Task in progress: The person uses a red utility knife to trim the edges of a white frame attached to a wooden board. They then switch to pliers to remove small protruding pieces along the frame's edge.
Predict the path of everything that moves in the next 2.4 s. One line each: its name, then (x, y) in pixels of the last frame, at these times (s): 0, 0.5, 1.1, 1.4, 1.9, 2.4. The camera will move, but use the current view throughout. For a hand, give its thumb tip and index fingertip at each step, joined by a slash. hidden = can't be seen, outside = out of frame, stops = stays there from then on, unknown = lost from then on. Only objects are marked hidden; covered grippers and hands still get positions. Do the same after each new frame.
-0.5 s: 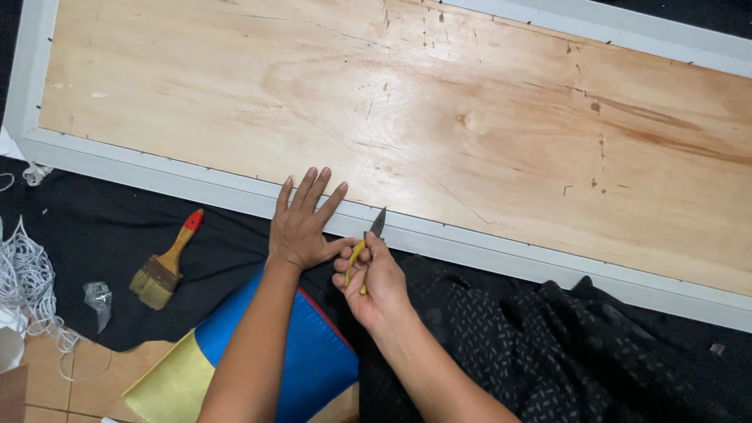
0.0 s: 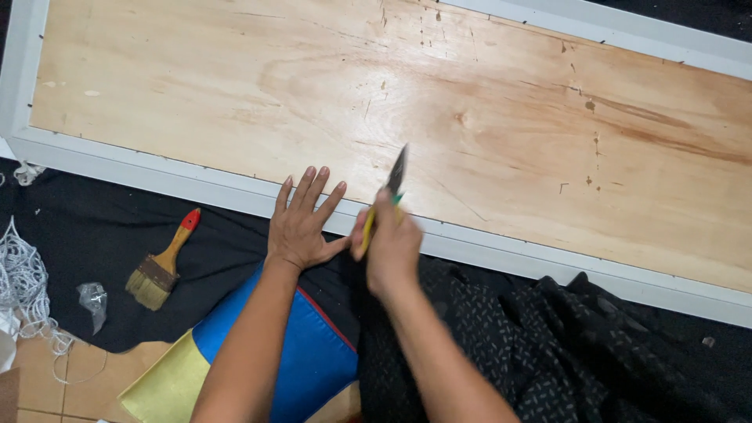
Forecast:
yellow-handled needle-nose pliers: (387, 199) (364, 242) (366, 240) (369, 238) (445, 120) (430, 222)
left hand: (361, 235)/(347, 183) (361, 236)/(347, 183) (363, 237)/(347, 183) (362, 237)/(347, 182) (364, 237)/(349, 183) (361, 243)/(339, 199)
right hand: (385, 189)/(362, 222) (357, 241)/(346, 269) (362, 238)/(351, 262) (367, 234)/(357, 259) (448, 110)/(417, 137) (423, 235)/(460, 252)

